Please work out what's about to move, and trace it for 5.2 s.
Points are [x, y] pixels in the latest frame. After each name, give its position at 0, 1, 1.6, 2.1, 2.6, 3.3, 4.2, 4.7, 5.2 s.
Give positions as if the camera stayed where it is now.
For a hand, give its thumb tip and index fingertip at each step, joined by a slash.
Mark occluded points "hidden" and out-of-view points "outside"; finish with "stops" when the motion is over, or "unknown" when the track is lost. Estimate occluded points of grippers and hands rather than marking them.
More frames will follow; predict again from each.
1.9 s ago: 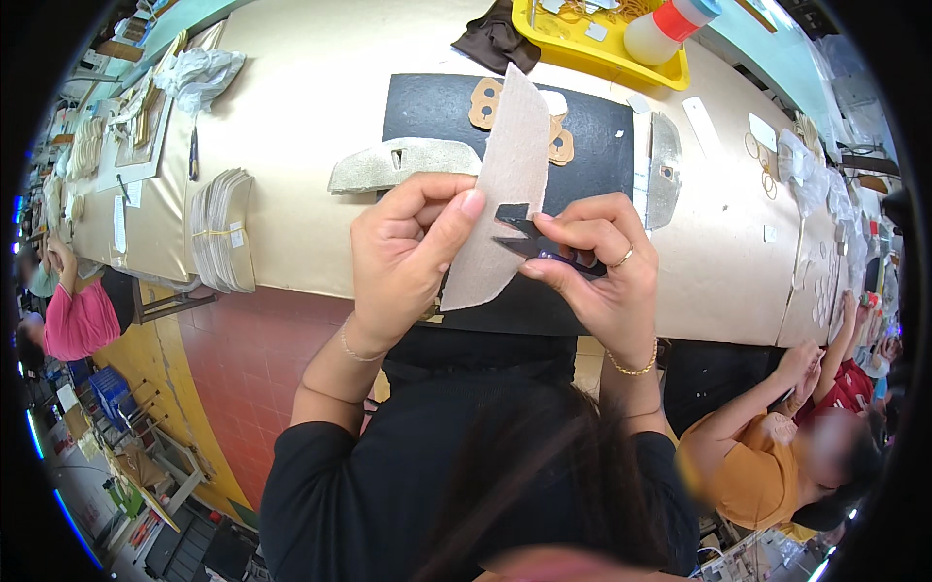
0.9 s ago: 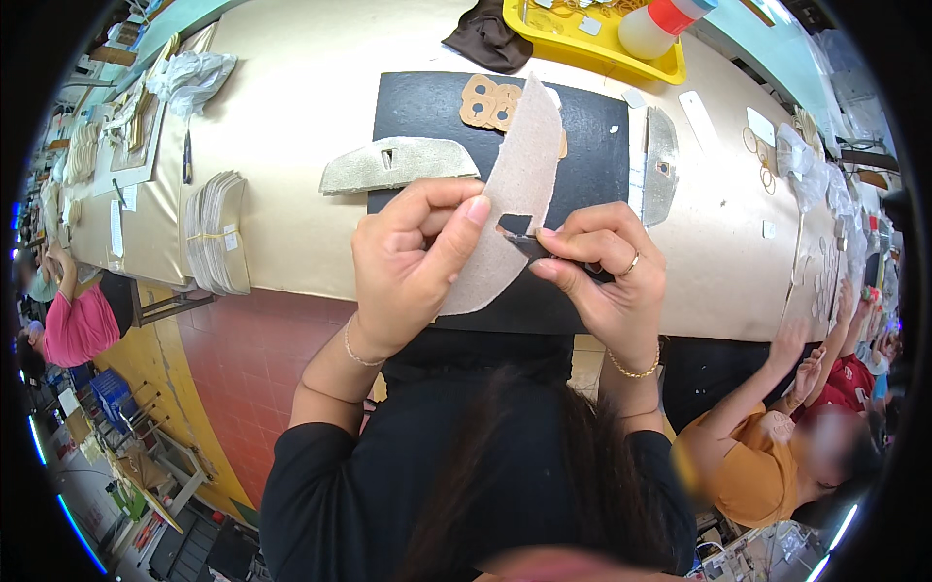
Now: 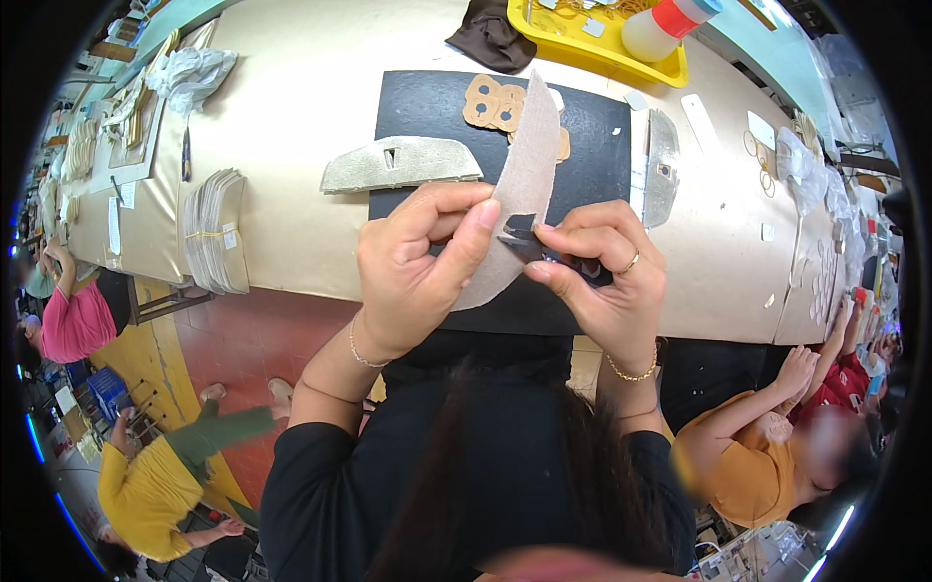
purple-handled thread snips: [553, 255] [556, 237] [579, 222] [582, 227] [571, 237] [566, 240] [567, 246] [567, 278] [554, 291]
curved metallic leather panel with cutout: [520, 207] [503, 209] [521, 212] [527, 219] [517, 234] [515, 234] [519, 242] [503, 302] [493, 318]
left hand: [492, 213]/[489, 193] [482, 223]/[492, 155] [504, 209]/[524, 162] [510, 213]/[528, 170] [502, 217]/[520, 173] [497, 222]/[516, 176] [501, 237]/[523, 193] [519, 259]/[546, 245] [516, 272]/[519, 254]
right hand: [530, 266]/[542, 235] [542, 254]/[558, 216] [564, 233]/[577, 214] [567, 239]/[579, 221] [558, 248]/[568, 220] [550, 253]/[560, 228] [551, 266]/[561, 236] [563, 304]/[563, 265] [554, 316]/[555, 283]

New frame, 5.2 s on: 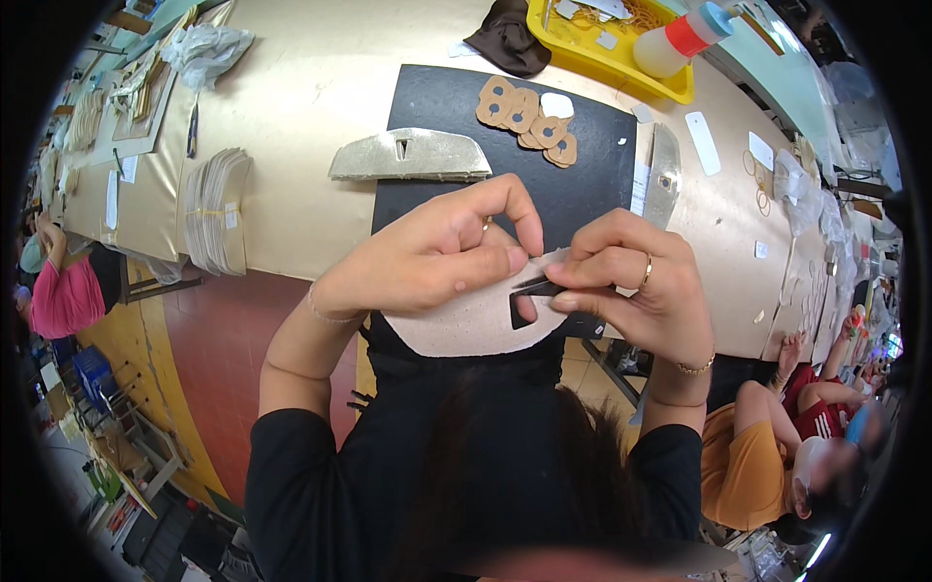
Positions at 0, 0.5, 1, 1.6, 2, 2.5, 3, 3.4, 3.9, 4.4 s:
purple-handled thread snips: [559, 287] [561, 294] [562, 300] [561, 306] [587, 303] [624, 239] [601, 223] stops
curved metallic leather panel with cutout: [499, 308] [503, 316] [503, 324] [500, 334] [507, 326] [537, 157] [518, 161] [507, 164] stops
left hand: [525, 264]/[528, 248] [534, 268]/[543, 259] [537, 279]/[543, 262] [545, 294]/[554, 269] [545, 278]/[555, 250] [510, 195]/[406, 71] [501, 171]/[501, 119] [495, 174]/[496, 120] [501, 183]/[499, 127] [505, 187]/[509, 137]
right hand: [557, 311]/[560, 278] [559, 320]/[562, 284] [560, 322]/[558, 282] [567, 319]/[560, 287] [577, 323]/[582, 287] [579, 242]/[618, 208] [565, 225]/[601, 192] [565, 223]/[599, 186] [569, 219]/[595, 189] [574, 219]/[596, 189]

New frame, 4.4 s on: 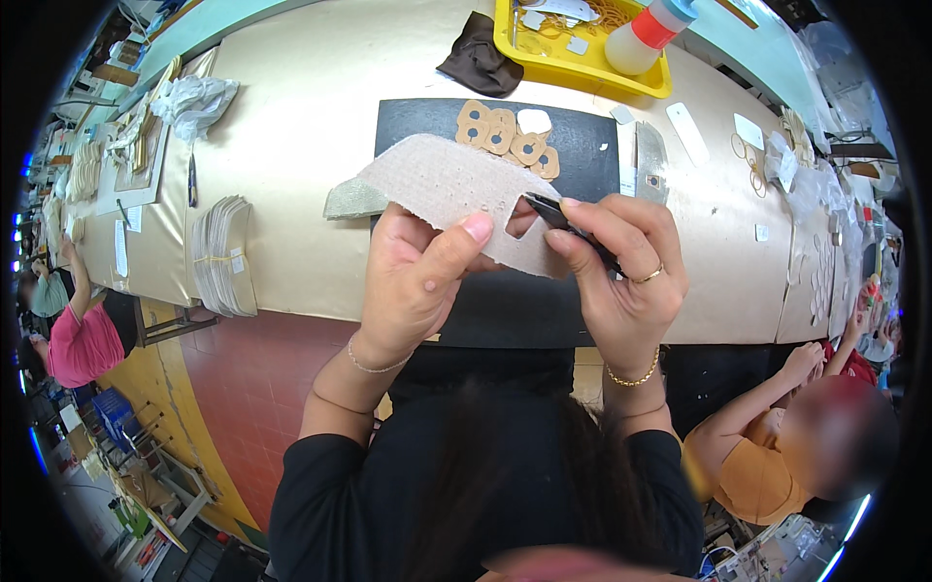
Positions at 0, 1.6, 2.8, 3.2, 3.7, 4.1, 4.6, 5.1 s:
purple-handled thread snips: [575, 231] [574, 250] [551, 143] [559, 230] [598, 246] [569, 276] [566, 286] [584, 245]
curved metallic leather panel with cutout: [481, 198] [493, 231] [474, 262] [481, 252] [501, 310] [513, 291] [510, 294] [516, 267]
small tan keyhole patch: hidden hidden [542, 168] [530, 228] [516, 242] stops
left hand: [478, 217]/[481, 165] [484, 250]/[497, 193] [454, 267]/[457, 226] [460, 271]/[438, 196] [483, 302]/[495, 239] [494, 295]/[490, 252] [498, 287]/[492, 244] [498, 262]/[495, 238]
right hand: [553, 237]/[568, 206] [562, 266]/[574, 235] [536, 154]/[547, 134] [538, 222]/[540, 216] [558, 250]/[568, 235] [537, 296]/[540, 256] [533, 304]/[533, 260] [545, 262]/[557, 250]

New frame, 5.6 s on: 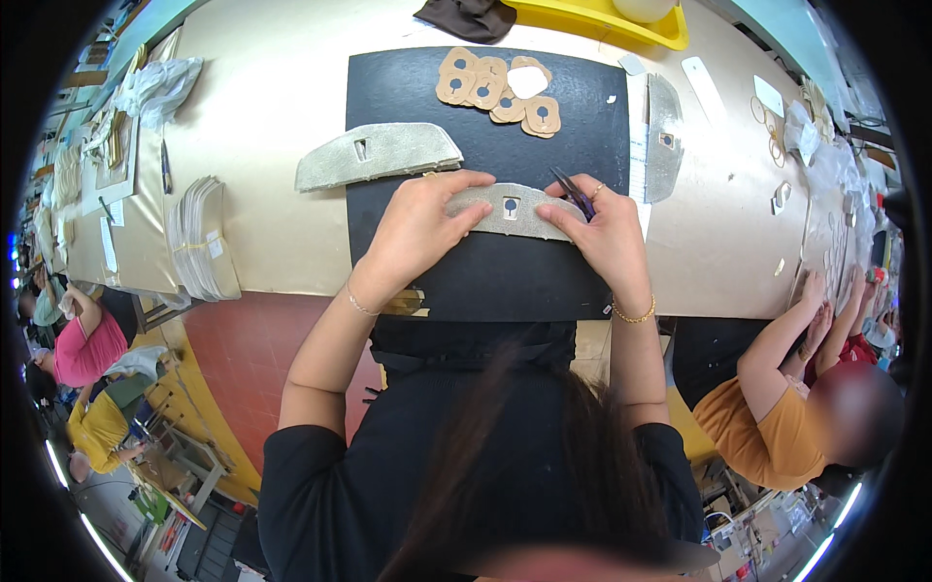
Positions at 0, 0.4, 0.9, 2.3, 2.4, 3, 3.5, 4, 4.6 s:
purple-handled thread snips: [575, 196] [575, 196] [575, 196] [573, 202] [604, 208] [703, 208] [627, 195] [530, 231] [535, 235]
curved metallic leather panel with cutout: [511, 211] [511, 207] [509, 208] [510, 220] [523, 215] [673, 142] stops
curved metallic leather panel with cutout: [368, 150] [368, 150] [368, 150] [368, 150] [368, 150] [373, 145] [358, 135] [469, 181] [479, 190]
left hand: [489, 209]/[487, 182] [489, 210]/[487, 185] [488, 211]/[486, 184] [473, 245]/[505, 224] [450, 224]/[467, 201] [373, 172]/[366, 158] [304, 135]/[324, 141] [428, 171]/[435, 182] [443, 180]/[445, 191]
right hand: [543, 208]/[555, 193] [544, 208]/[556, 194] [543, 210]/[557, 195] [550, 205]/[565, 198] [574, 203]/[583, 198] [682, 189]/[683, 188] [633, 184]/[618, 166] [495, 250]/[517, 201] [501, 245]/[521, 213]

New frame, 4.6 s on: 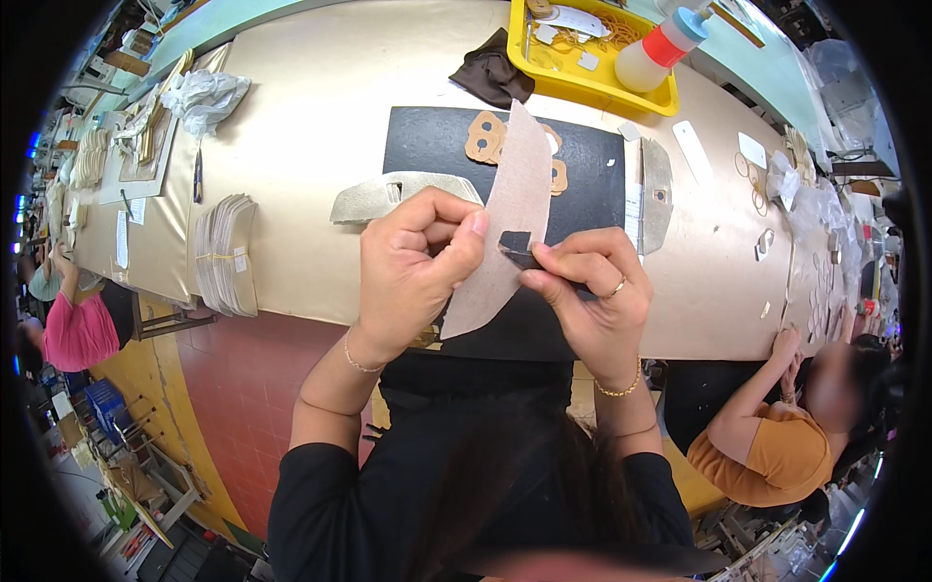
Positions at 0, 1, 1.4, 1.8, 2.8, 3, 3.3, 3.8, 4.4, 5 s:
purple-handled thread snips: [548, 269] [557, 250] [560, 242] [557, 238] [569, 258] [566, 273] [559, 286] [563, 294] [598, 277] [575, 296]
curved metallic leather panel with cutout: [508, 227] [511, 240] [515, 234] [517, 234] [521, 269] [514, 294] [509, 308] [514, 316] [536, 306] [520, 305]
left hand: [479, 218]/[479, 227] [477, 209]/[474, 229] [486, 204]/[480, 219] [490, 204]/[485, 219] [522, 222]/[515, 245] [530, 249]/[519, 269] [532, 262]/[519, 279] [535, 269]/[525, 283] [532, 331]/[530, 315] [473, 145]/[470, 125]
right hand: [519, 278]/[538, 249] [551, 262]/[562, 244] [555, 254]/[565, 237] [552, 254]/[562, 231] [571, 276]/[571, 247] [571, 289]/[567, 261] [565, 301]/[557, 278] [570, 309]/[565, 287] [569, 287]/[568, 259] [557, 303]/[570, 286]

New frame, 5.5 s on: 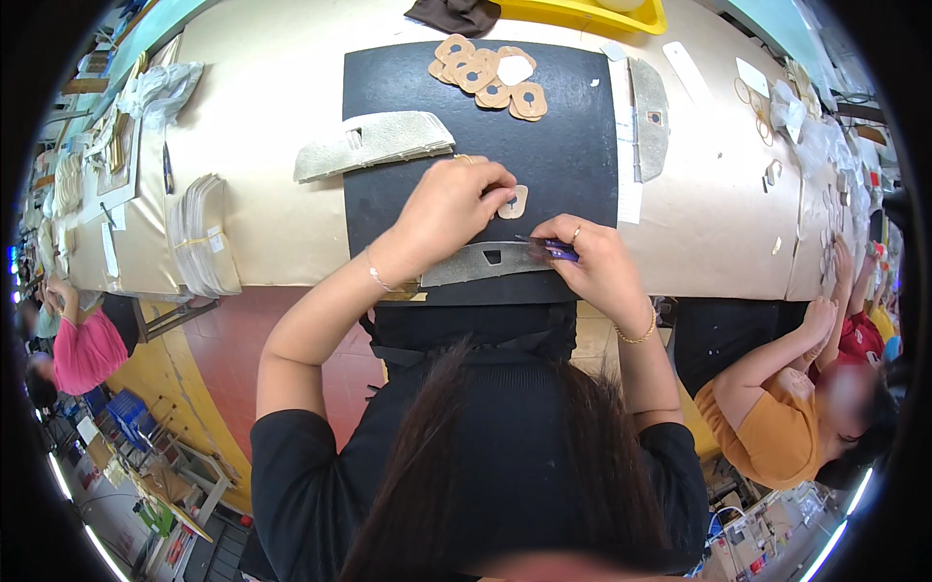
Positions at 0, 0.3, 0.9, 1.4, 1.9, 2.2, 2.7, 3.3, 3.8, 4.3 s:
purple-handled thread snips: [553, 247] [560, 237] [553, 247] [550, 246] [559, 227] [554, 224] [571, 194] stops
curved metallic leather panel with cutout: [491, 260] [504, 244] [490, 254] [486, 252] [493, 238] [489, 239] [503, 206] stops
left hand: [509, 190]/[508, 177] [490, 224]/[478, 208] [472, 251]/[466, 232] [471, 248]/[464, 230] [476, 231]/[470, 217] [473, 232]/[468, 215] [487, 205]/[481, 183] stops
right hand: [546, 252]/[544, 235] [547, 243]/[551, 226] [528, 252]/[539, 238] [526, 250]/[536, 239] [539, 229]/[546, 225] [533, 227]/[542, 221] [543, 197]/[552, 186] stops

